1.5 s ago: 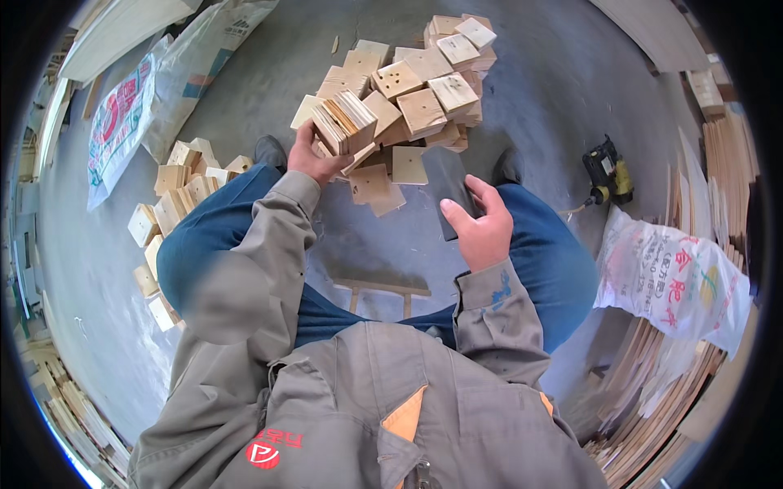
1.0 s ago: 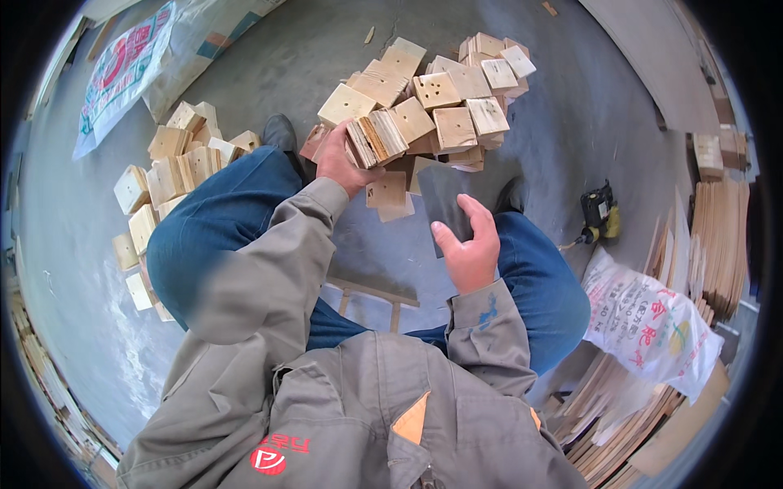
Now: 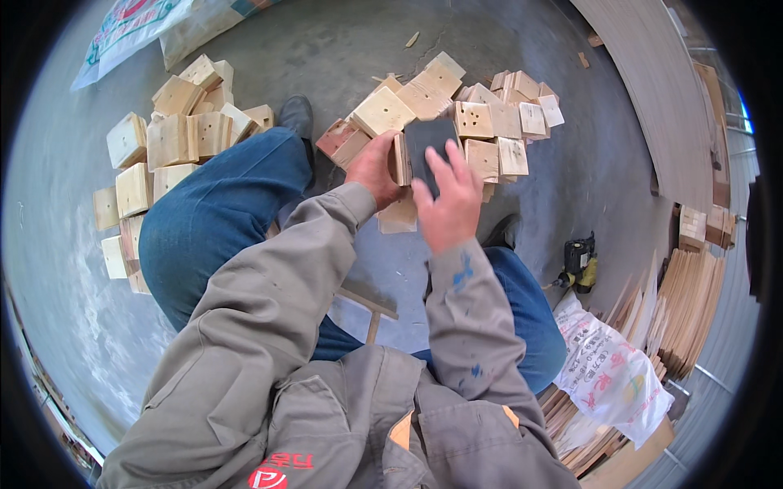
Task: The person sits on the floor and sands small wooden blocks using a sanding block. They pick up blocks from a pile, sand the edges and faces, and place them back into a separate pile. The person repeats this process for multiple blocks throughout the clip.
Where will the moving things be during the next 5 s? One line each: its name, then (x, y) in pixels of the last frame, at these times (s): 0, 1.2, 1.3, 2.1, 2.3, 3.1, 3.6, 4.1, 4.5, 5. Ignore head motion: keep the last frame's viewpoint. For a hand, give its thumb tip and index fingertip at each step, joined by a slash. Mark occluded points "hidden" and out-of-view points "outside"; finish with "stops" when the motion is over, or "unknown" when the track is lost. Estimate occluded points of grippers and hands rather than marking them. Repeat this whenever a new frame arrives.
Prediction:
dark gray sanding block: (433, 156) (430, 148) (433, 129) (443, 127) (448, 143) (437, 135) (432, 170) (429, 184) (421, 171) (424, 174)
left hand: (413, 187)/(399, 136) (418, 188)/(397, 135) (416, 189)/(396, 135) (411, 186)/(398, 136) (412, 186)/(399, 135) (414, 184)/(399, 135) (420, 186)/(400, 133) (421, 181)/(399, 134) stops
right hand: (419, 186)/(429, 153) (420, 175)/(427, 144) (423, 153)/(431, 123) (431, 151)/(442, 121) (433, 168)/(444, 137) (426, 161)/(435, 131) (422, 198)/(429, 166) (415, 213)/(425, 180) (416, 199)/(417, 168) (411, 206)/(420, 171)

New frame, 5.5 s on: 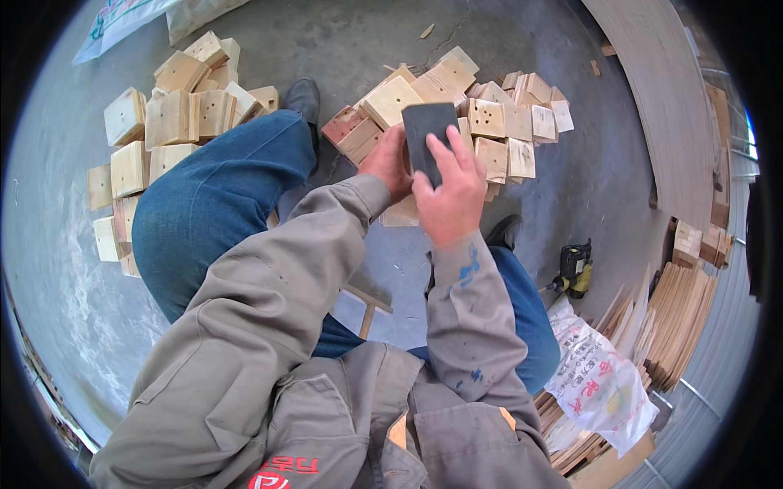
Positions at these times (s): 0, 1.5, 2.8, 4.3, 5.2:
dark gray sanding block: (433, 144) (437, 170) (438, 165) stops
right hand: (424, 176)/(430, 139) (421, 203)/(434, 166) (420, 194)/(437, 161) stops

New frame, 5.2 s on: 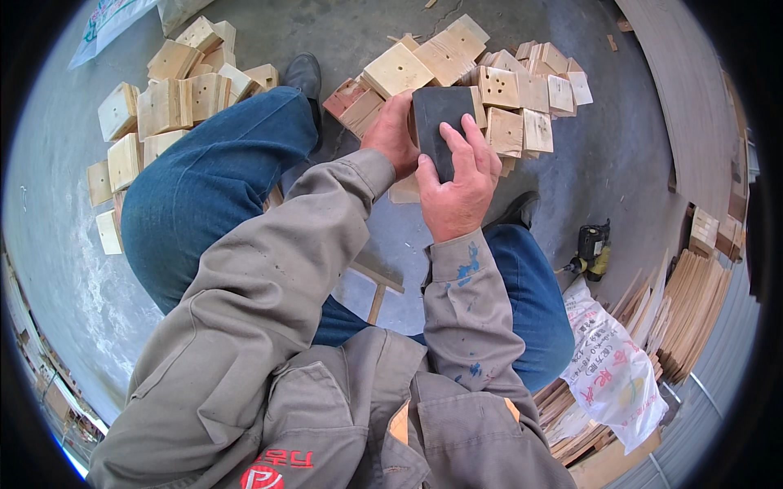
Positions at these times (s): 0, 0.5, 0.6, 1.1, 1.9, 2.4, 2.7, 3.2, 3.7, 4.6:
dark gray sanding block: (445, 132) (446, 132) (446, 132) (446, 133) (447, 135) (447, 136) (448, 137) (447, 136) (449, 136) (443, 169)
right hand: (428, 164)/(443, 128) (428, 164)/(444, 129) (428, 164)/(444, 129) (429, 164)/(445, 129) (428, 166)/(446, 132) (428, 167)/(446, 133) (428, 166)/(447, 133) (428, 167)/(446, 133) (429, 166)/(449, 134) (425, 200)/(439, 169)

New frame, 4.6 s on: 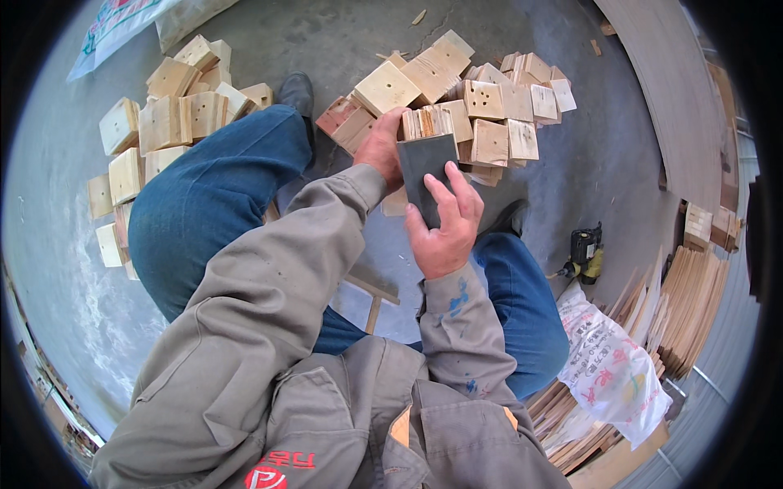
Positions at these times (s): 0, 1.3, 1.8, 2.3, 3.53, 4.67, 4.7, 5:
dark gray sanding block: (431, 180) (475, 124) (602, 237) (586, 235) (564, 229) stops
left hand: (425, 152)/(406, 114) (424, 166)/(406, 113) (426, 170)/(405, 107) (424, 168)/(403, 104) (419, 160)/(423, 144) (426, 158)/(426, 153) stops
right hand: (415, 211)/(427, 179) (463, 145)/(485, 118) (597, 248)/(610, 235) (586, 247)/(597, 233) (570, 244)/(584, 229) (562, 246)/(578, 229) stops

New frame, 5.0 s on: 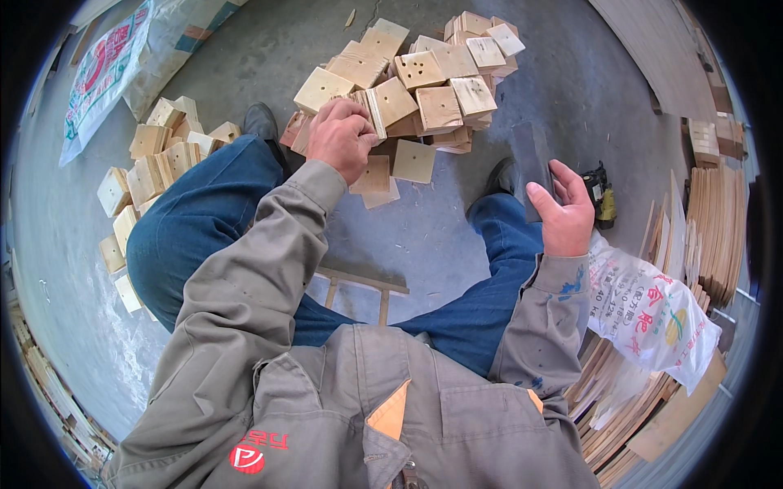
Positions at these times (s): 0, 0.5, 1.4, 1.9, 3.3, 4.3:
dark gray sanding block: (532, 170) (530, 172) (525, 173) (522, 174) (517, 176) (517, 179)
left hand: (373, 139)/(369, 138) (372, 135)/(369, 131) (366, 130)/(364, 127) (364, 141)/(366, 134) (365, 137)/(366, 134) (415, 166)/(399, 159)
right hand: (532, 186)/(550, 162) (528, 187)/(546, 163) (524, 188)/(543, 163) (520, 190)/(538, 165) (517, 194)/(535, 167) (517, 197)/(535, 169)

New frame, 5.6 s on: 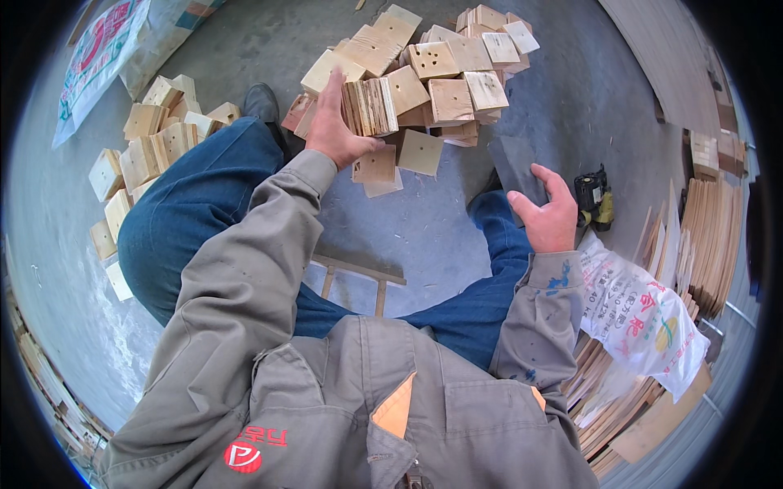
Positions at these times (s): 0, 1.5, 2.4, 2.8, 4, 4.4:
dark gray sanding block: hidden (401, 72) (400, 85) (397, 120) (455, 153) (467, 84)
left hand: (380, 143)/(334, 67) (389, 137)/(347, 82) stops

